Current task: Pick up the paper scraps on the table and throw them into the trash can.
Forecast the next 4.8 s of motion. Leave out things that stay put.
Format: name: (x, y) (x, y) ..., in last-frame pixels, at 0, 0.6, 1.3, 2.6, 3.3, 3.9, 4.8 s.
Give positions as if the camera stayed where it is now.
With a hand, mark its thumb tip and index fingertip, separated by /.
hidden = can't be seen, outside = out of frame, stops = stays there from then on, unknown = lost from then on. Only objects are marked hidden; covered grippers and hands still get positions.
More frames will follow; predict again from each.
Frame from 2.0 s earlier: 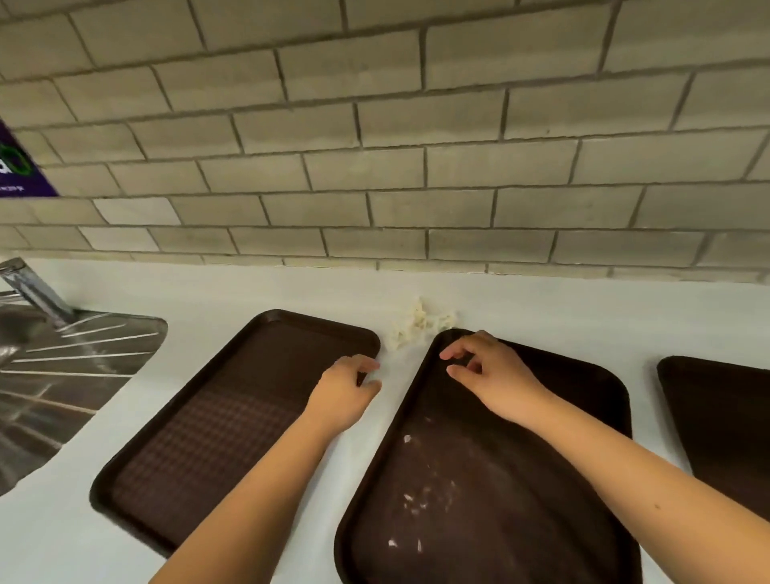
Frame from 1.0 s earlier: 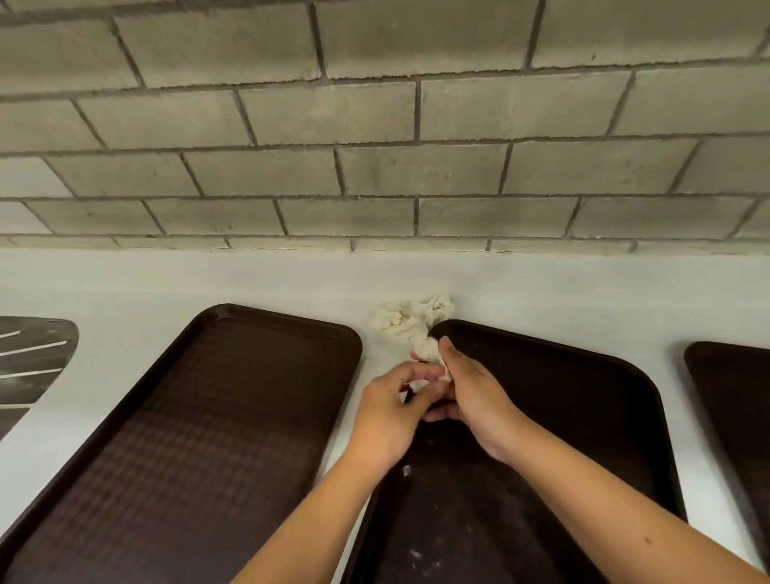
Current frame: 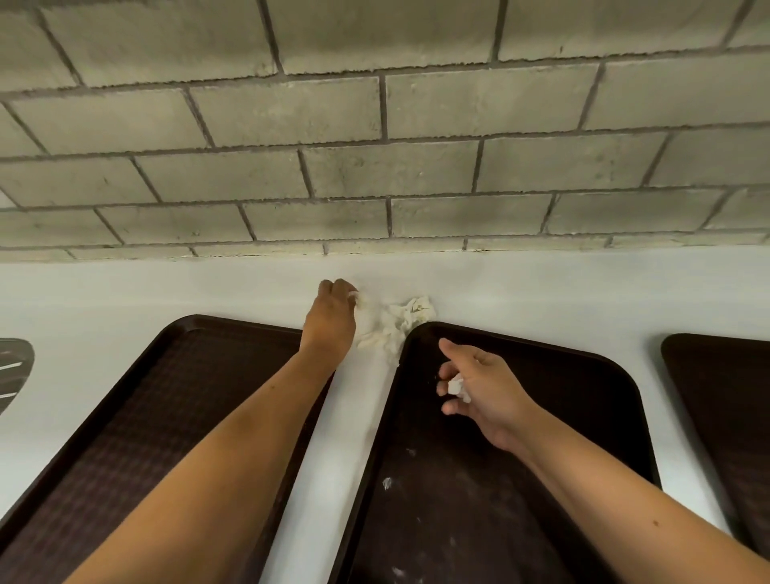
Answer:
white paper scrap: (458, 388) (574, 536) outside outside hidden hidden hidden
crumpled white paper scraps: (362, 307) hidden hidden outside outside hidden hidden
left hand: (346, 298)/(347, 291) (380, 426)/(405, 455) outside outside outside outside outside
right hand: (438, 340)/(435, 363) (480, 396)/(472, 428) outside outside outside outside outside

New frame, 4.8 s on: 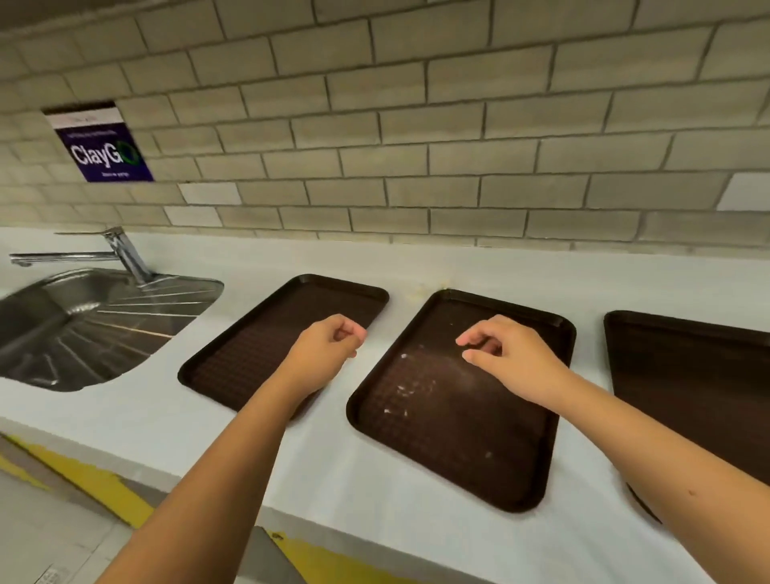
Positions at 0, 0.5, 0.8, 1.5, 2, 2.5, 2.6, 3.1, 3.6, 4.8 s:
white paper strips: (420, 293) (420, 293) (420, 293) (423, 290) (412, 269) (421, 287) (423, 291) (437, 318) (464, 406) outside
crumpled white paper scraps: (439, 284) (439, 284) (439, 284) (442, 280) (432, 265) hidden hidden hidden hidden outside
left hand: (360, 336)/(364, 338) (368, 293)/(368, 285) (392, 285)/(397, 270) (420, 292)/(418, 286) (401, 269)/(410, 268) (413, 249)/(402, 275) (414, 251)/(403, 274) (427, 290)/(441, 299) (497, 394)/(484, 418) outside
right hand: (464, 353)/(457, 344) (456, 288)/(451, 276) (448, 276)/(444, 264) (432, 285)/(436, 284) (434, 262)/(428, 260) (421, 249)/(435, 271) (429, 244)/(438, 272) (487, 266)/(501, 295) (567, 406)/(577, 464) outside

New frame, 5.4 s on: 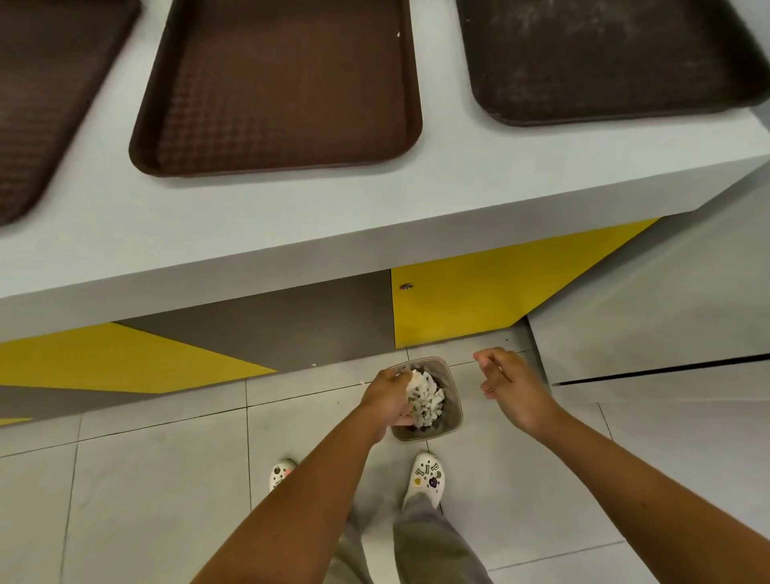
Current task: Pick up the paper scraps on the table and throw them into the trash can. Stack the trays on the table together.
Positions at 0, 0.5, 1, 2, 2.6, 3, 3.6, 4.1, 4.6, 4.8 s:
left hand: (411, 373)/(407, 377) (395, 381)/(398, 384) (171, 343)/(185, 333) outside outside outside outside outside outside outside
right hand: (480, 358)/(472, 361) (441, 362)/(434, 352) (233, 315)/(223, 309) outside outside outside outside outside outside outside

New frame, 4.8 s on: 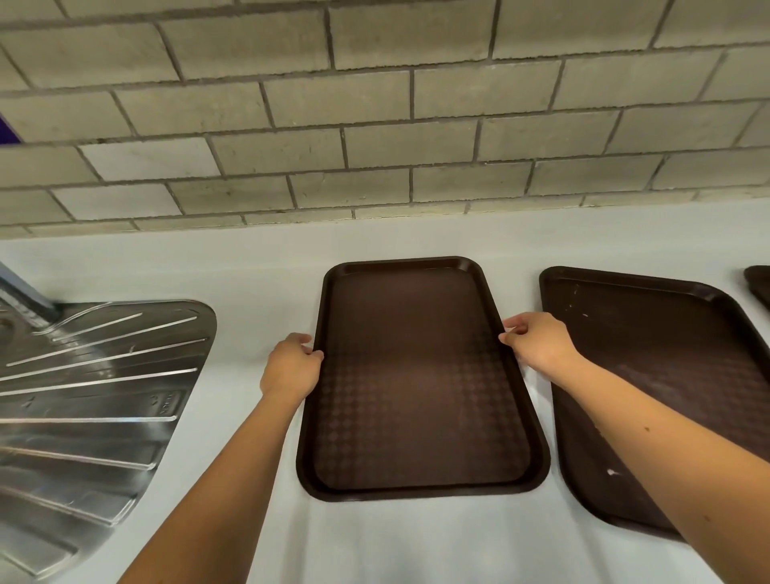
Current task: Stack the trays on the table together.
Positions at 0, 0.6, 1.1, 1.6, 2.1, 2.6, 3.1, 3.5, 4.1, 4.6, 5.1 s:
brown tray with white flecks: (662, 391) (662, 391) (666, 403) (660, 404) (623, 353) (461, 322) (417, 360) (417, 364) (413, 367) (412, 365) (425, 348)
left hand: (317, 347)/(307, 337) (489, 332)/(474, 313) (578, 364)/(541, 346) (551, 370)/(541, 369) (499, 333)/(487, 323) (341, 320)/(337, 315) (312, 355)/(308, 346) (312, 356)/(307, 347) (307, 358)/(305, 350) (312, 358)/(302, 351) (420, 309)/(422, 309)
right hand: (501, 332)/(507, 323) (653, 335)/(652, 318) outside outside (754, 322)/(742, 309) (573, 286)/(569, 284) (517, 327)/(515, 320) (514, 337)/(516, 324) (506, 337)/(508, 326) (503, 337)/(508, 326) (578, 335)/(576, 326)

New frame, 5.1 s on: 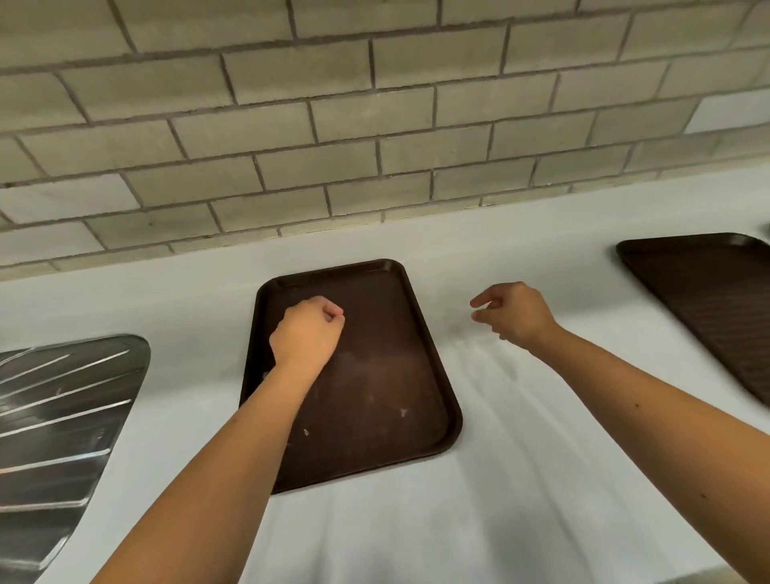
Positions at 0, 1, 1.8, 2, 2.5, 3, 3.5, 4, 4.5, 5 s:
reddish-brown plastic tray: (716, 299) (716, 299) (722, 334) (713, 337) (626, 309) (454, 310) (344, 339) (344, 363) stops
left hand: (337, 308)/(339, 308) (671, 287)/(671, 289) (685, 320)/(688, 322) (674, 322)/(672, 325) (597, 314)/(601, 313) (376, 313)/(372, 307) (238, 348)/(238, 342) (239, 367)/(237, 360) stops
right hand: (475, 313)/(473, 306) outside outside outside outside (577, 272)/(574, 267) (434, 306)/(438, 304) (426, 332)/(429, 323) (427, 338)/(433, 330) (433, 345)/(435, 334)

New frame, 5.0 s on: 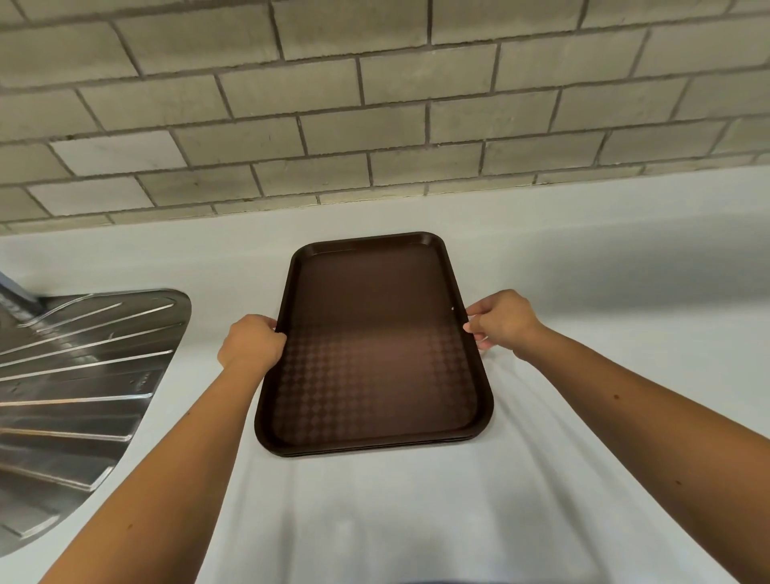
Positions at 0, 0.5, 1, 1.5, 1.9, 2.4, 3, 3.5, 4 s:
reddish-brown plastic tray: (372, 342) (378, 325) stops
dark scuffed tray: outside outside outside outside outside outside outside outside (733, 313)
left hand: (276, 332)/(272, 321) (402, 290)/(404, 292) (710, 297)/(720, 298) outside outside outside outside outside/(769, 280) (623, 342)/(614, 327)
right hand: (468, 329)/(471, 318) (568, 333)/(559, 325) outside outside outside outside outside outside outside

